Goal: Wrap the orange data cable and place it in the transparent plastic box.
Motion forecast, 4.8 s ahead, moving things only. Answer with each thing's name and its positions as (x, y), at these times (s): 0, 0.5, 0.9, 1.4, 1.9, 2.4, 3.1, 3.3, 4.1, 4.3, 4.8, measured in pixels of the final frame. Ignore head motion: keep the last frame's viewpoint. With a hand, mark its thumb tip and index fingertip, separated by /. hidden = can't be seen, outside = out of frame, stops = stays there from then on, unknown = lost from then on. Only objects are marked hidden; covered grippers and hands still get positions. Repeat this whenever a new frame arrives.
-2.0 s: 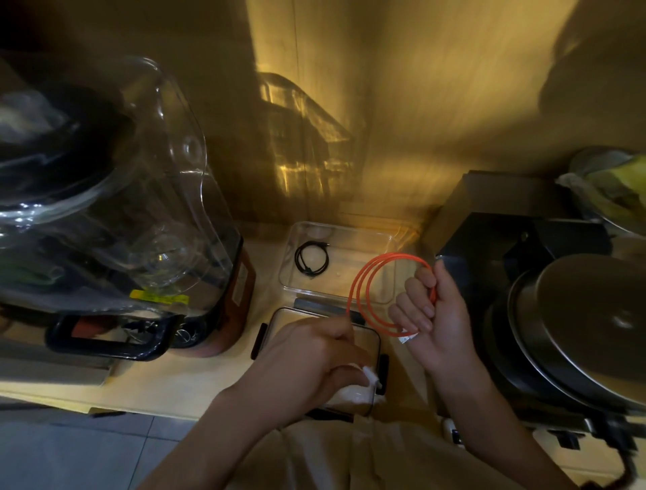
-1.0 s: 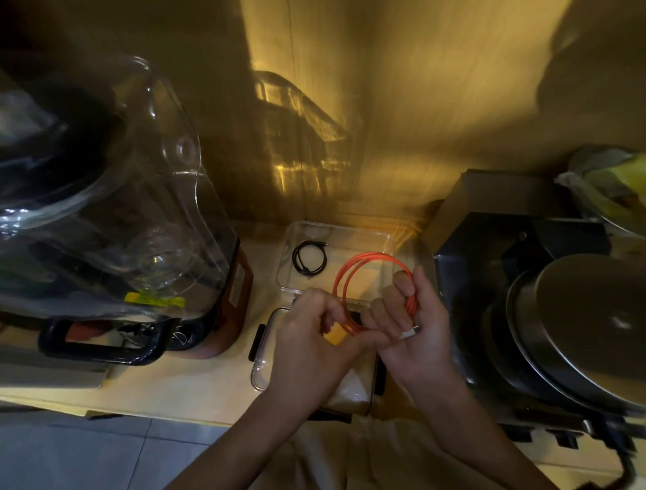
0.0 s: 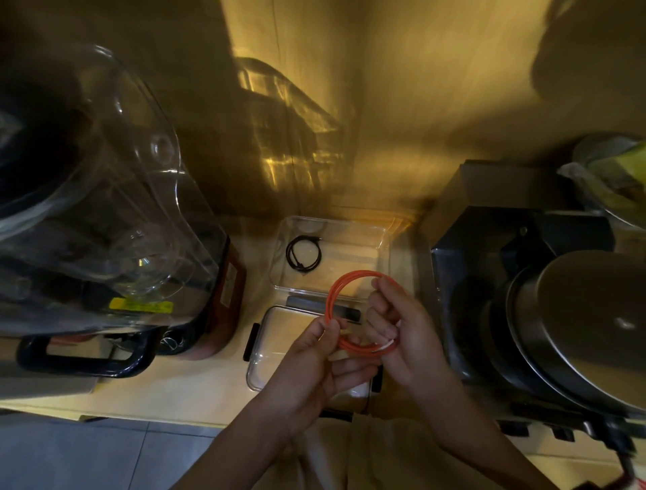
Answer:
orange data cable: (364, 312) (358, 303) (349, 294) (337, 270) (346, 257) (345, 260) (351, 260) stops
left hand: (340, 321)/(354, 327) (334, 311)/(348, 317) (330, 305)/(342, 306) (321, 279)/(335, 280) (328, 264)/(334, 263) (334, 268)/(324, 264) (332, 270)/(330, 281) (333, 270)/(334, 283) (335, 273)/(343, 282) (334, 277)/(341, 286) (332, 278)/(335, 284)
right hand: (378, 279)/(372, 289) (385, 274)/(369, 280) (388, 264)/(362, 284) (365, 278)/(352, 274) (363, 267)/(361, 271) (363, 266)/(353, 268) (362, 271)/(362, 262) (361, 273)/(374, 258) (357, 275)/(373, 252) (355, 281)/(368, 251) (360, 272)/(360, 257)

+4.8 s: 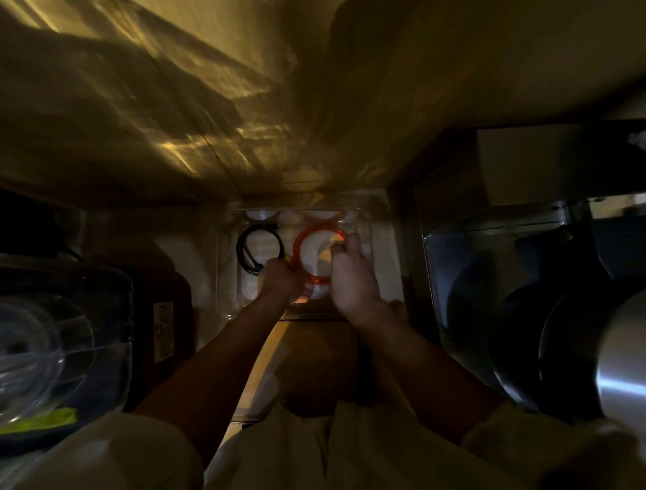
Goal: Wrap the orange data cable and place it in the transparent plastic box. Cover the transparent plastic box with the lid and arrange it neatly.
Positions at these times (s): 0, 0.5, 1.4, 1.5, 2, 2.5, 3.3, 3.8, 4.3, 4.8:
orange data cable: (322, 252) (323, 253) (322, 296) stops
clear lid with black clips: (291, 370) (291, 370) (291, 370) (291, 370) (292, 367) (296, 381) (295, 387) (299, 358) (309, 330) (308, 289)
left hand: (301, 275)/(305, 283) (302, 273)/(299, 285) (275, 325)/(287, 310) (258, 347)/(263, 330) (222, 384)/(207, 365) (227, 399)/(213, 384) (191, 407)/(203, 408) (161, 396)/(188, 372) (185, 358)/(235, 349) (196, 309)/(232, 302)
right hand: (335, 271)/(332, 248) (323, 285)/(337, 260) (327, 318)/(315, 301) (334, 334)/(323, 311) (357, 378)/(354, 361) (359, 383)/(353, 374) (397, 379)/(387, 368) (414, 352)/(407, 319) (424, 333)/(417, 304) (402, 282)/(400, 259)

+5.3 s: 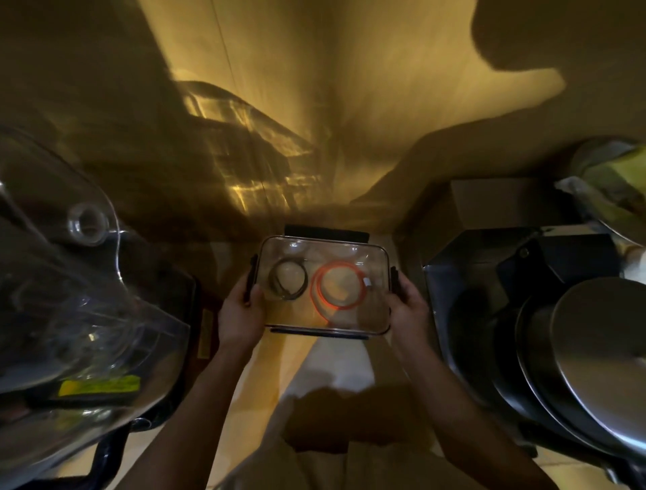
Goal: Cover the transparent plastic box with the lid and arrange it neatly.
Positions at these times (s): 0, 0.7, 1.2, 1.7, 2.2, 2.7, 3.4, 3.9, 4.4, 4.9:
clear lid with black clips: (323, 285) (323, 289) (327, 314) (325, 313) stops
transparent plastic box: (322, 289) (323, 292) (327, 314) (324, 312) stops
left hand: (257, 284)/(255, 268) (264, 294)/(264, 286) (267, 318)/(265, 331) (262, 318)/(262, 320) (267, 326)/(245, 304) (266, 330)/(252, 308) (296, 379)/(312, 314) (288, 371)/(313, 309) (329, 347)/(313, 300) (324, 295)/(304, 257)
right hand: (378, 289)/(390, 271) (379, 292)/(390, 271) (392, 304)/(386, 307) (383, 307)/(385, 307) (381, 310)/(394, 287) (385, 318)/(389, 296) (343, 365)/(336, 299) (358, 362)/(338, 298) (324, 352)/(334, 291) (329, 288)/(339, 253)

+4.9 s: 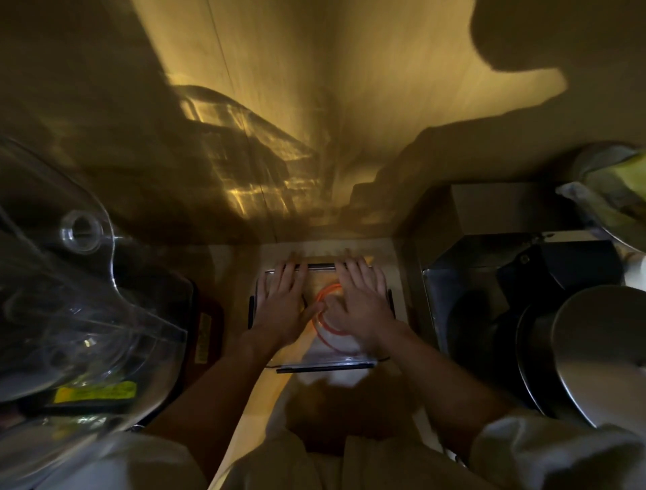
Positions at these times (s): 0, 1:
left hand: (322, 300)/(303, 261) (289, 367)/(291, 333)
right hand: (328, 293)/(338, 257) (364, 368)/(360, 326)

